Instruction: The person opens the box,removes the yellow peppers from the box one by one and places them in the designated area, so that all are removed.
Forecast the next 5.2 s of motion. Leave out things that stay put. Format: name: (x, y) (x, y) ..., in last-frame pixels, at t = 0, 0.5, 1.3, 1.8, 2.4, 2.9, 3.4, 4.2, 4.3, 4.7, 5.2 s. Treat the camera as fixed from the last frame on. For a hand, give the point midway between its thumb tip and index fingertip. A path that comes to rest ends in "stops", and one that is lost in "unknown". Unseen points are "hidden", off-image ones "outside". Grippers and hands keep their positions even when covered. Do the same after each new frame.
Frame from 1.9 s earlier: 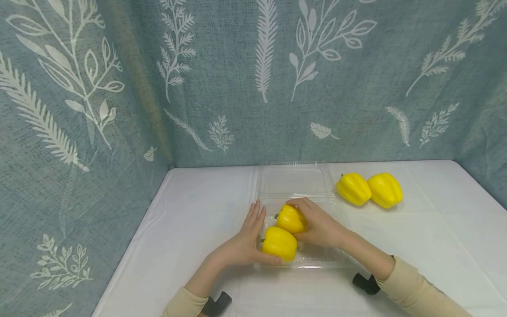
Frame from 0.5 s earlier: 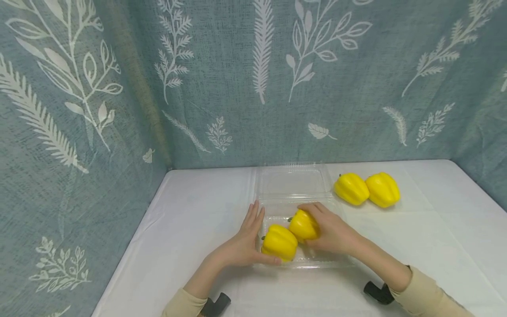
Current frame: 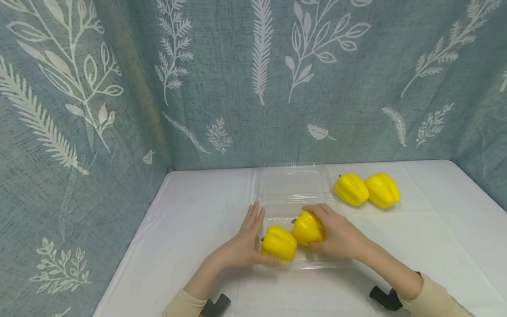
yellow bell pepper: (309, 228) (321, 223) (347, 209) (361, 207) (378, 204) (391, 202) (405, 198) (422, 197) (423, 197) (423, 197) (420, 195)
right hand: (295, 224) (307, 218) (333, 204) (347, 200) (367, 196) (380, 193) (394, 191) (413, 192) (414, 191) (414, 191) (409, 189)

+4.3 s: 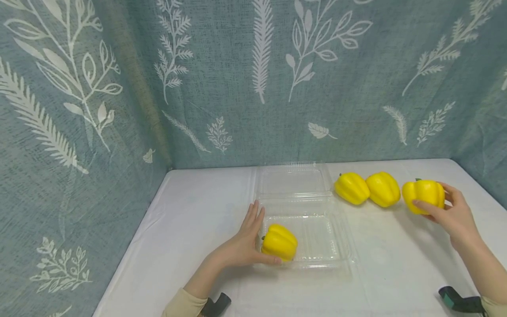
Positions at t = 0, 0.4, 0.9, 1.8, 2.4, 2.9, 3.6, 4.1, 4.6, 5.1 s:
yellow bell pepper: (423, 196) (423, 195) (420, 193) (415, 193) stops
right hand: (414, 190) (414, 189) (410, 188) (401, 188) (398, 187) (399, 187) (403, 186) (398, 184) (372, 187) (346, 192)

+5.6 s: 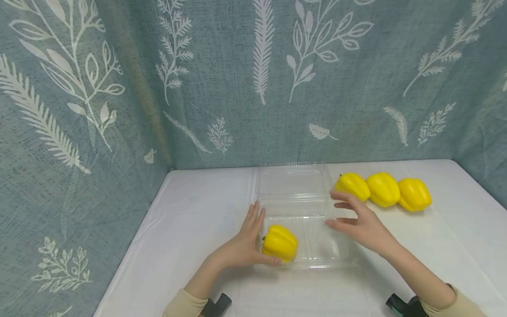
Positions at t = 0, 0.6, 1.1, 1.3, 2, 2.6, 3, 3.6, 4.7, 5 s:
yellow bell pepper: (280, 244) (280, 244) (280, 244) (280, 244) (280, 242) (281, 243) (284, 243) (292, 241) (314, 231) (326, 224)
right hand: (317, 205) (291, 221) (279, 232) (275, 234) (267, 237) (266, 238) (268, 238) (277, 236) (300, 224) (313, 217)

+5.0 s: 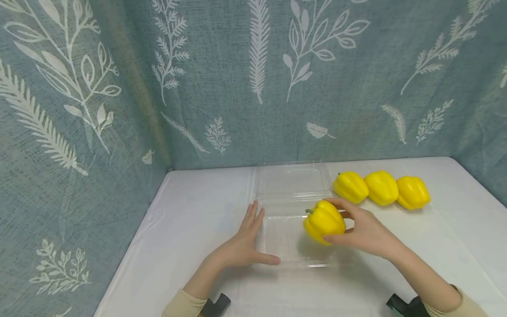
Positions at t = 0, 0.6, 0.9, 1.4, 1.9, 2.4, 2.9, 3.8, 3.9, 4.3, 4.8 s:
yellow bell pepper: (325, 223) (346, 215) (357, 212) (372, 210) (388, 210) (408, 207) (428, 205) (457, 204) (457, 204) (455, 204) (449, 204)
right hand: (312, 216) (336, 207) (345, 203) (361, 202) (378, 201) (398, 199) (420, 199) (452, 200) (452, 200) (448, 200) (440, 198)

